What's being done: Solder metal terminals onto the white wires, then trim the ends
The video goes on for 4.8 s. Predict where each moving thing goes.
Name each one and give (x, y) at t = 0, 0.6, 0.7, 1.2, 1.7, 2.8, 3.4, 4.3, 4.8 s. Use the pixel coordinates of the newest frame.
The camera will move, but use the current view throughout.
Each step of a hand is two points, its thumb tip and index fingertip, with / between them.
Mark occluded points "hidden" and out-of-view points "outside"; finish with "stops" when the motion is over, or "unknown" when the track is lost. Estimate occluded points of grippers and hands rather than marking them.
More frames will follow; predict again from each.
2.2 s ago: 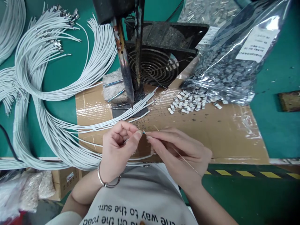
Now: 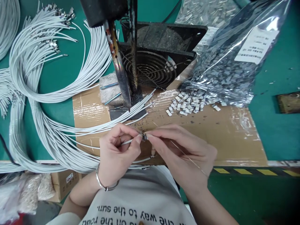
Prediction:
white wire: (127, 142) (127, 142) (127, 142) (123, 132) (115, 124) stops
thin solder wire: (185, 154) (189, 156) (190, 156) (166, 131) (175, 138) (176, 140) (177, 140) (175, 140) (173, 139)
small metal terminal: (145, 136) (146, 136) (146, 136) (143, 124) (135, 112) (134, 110) stops
left hand: (142, 138)/(138, 139) (143, 140)/(140, 140) (142, 138)/(140, 140) (137, 127)/(134, 129) (131, 119)/(126, 118) (128, 113)/(125, 115) (127, 112)/(124, 116) (131, 115)/(125, 115) (131, 114)/(125, 116)
right hand: (150, 135)/(147, 138) (149, 133)/(147, 133) (149, 133)/(147, 133) (168, 125)/(161, 124) (146, 122)/(150, 129) (146, 121)/(150, 127) (147, 121)/(150, 128) (145, 119)/(149, 127) (145, 119)/(148, 126)

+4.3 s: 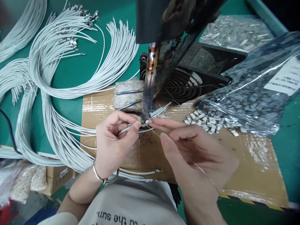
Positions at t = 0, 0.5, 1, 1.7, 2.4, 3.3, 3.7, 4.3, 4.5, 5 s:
thin solder wire: (195, 164) (192, 162) (191, 163) (190, 161) (191, 161) (188, 159) stops

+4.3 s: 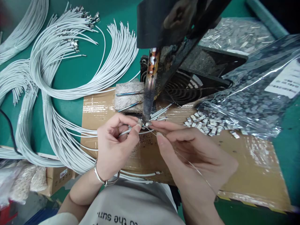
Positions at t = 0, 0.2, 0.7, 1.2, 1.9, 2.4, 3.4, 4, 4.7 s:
white wire: (125, 132) (125, 132) (125, 133) (125, 133) (126, 134) (125, 134) (126, 133) (127, 135) (132, 153)
small metal terminal: (148, 124) (148, 124) (148, 124) (148, 125) (149, 125) (149, 126) (149, 126) (148, 126) (149, 136)
left hand: (143, 126)/(139, 129) (143, 126)/(140, 129) (143, 127)/(140, 129) (143, 128)/(140, 129) (143, 127)/(141, 130) (142, 128)/(140, 131) (143, 127)/(140, 130) (143, 127)/(140, 130) (141, 140)/(138, 145)
right hand: (158, 135)/(161, 143) (160, 134)/(162, 144) (157, 135)/(161, 143) (158, 134)/(160, 143) (156, 135)/(158, 140) (154, 135)/(155, 139) (156, 134)/(157, 137) (154, 135)/(156, 138) (168, 132)/(161, 133)

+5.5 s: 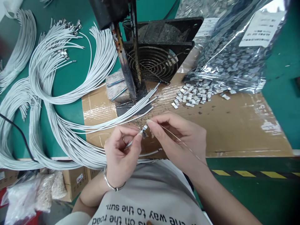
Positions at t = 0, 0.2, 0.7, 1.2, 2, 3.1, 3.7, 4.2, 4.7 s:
white wire: (130, 144) (130, 145) (129, 145) (129, 144) (135, 148) (98, 138) stops
white wire: hidden hidden hidden hidden hidden (144, 143) (131, 141) (129, 145) (144, 135)
thin solder wire: (182, 142) (182, 143) (182, 144) (182, 143) (184, 124) (221, 135) (194, 135) (190, 141) (180, 153)
small metal terminal: (145, 128) (145, 128) (146, 128) (146, 129) (160, 139) (157, 130) stops
small metal terminal: hidden hidden hidden hidden hidden hidden (153, 128) (149, 134) (148, 134)
left hand: (140, 134)/(138, 136) (139, 134)/(138, 137) (140, 134)/(139, 138) (141, 135)/(140, 138) (149, 142)/(150, 145) (153, 143)/(154, 146) (144, 133)/(140, 136) (145, 136)/(142, 138) (143, 133)/(143, 139)
right hand: (149, 121)/(149, 130) (149, 121)/(149, 131) (148, 121)/(149, 130) (150, 123)/(149, 130) (182, 112)/(163, 117) (181, 115)/(180, 113) (153, 128)/(154, 129) (150, 136)/(149, 136) (152, 136)/(147, 141)

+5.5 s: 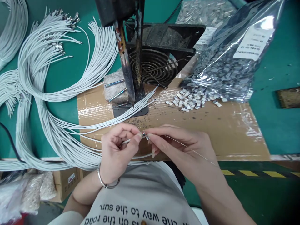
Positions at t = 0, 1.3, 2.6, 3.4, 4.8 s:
white wire: (127, 141) (140, 137) (126, 142) (126, 140) (123, 132)
thin solder wire: (187, 148) (181, 147) (183, 145) (185, 142) (166, 128)
small metal terminal: (147, 137) (144, 137) (147, 132) (146, 134) (143, 123)
left hand: (141, 133)/(139, 137) (141, 135)/(139, 140) (142, 136)/(139, 138) (142, 135)/(139, 138) (138, 126)/(135, 128)
right hand: (149, 136)/(143, 134) (147, 137)/(143, 136) (150, 132)/(147, 132) (148, 131)/(146, 132) (170, 124)/(158, 113)

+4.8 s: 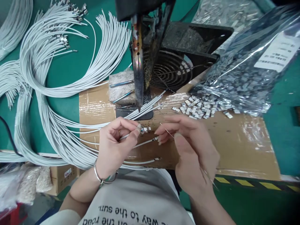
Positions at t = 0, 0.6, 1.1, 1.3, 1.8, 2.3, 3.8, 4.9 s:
white wire: (125, 136) (122, 127) (121, 123) stops
thin solder wire: (172, 137) (178, 145) (181, 138) (181, 136) stops
small metal terminal: (147, 129) (141, 118) (142, 113) stops
left hand: (141, 131)/(138, 133) (138, 120)/(133, 123) (138, 115)/(133, 119) stops
right hand: (177, 132)/(165, 120) (153, 127)/(155, 135) (153, 121)/(158, 130) (154, 119)/(159, 128) (153, 117)/(159, 126) (155, 117)/(160, 127) (153, 116)/(157, 126) (153, 118)/(158, 127)

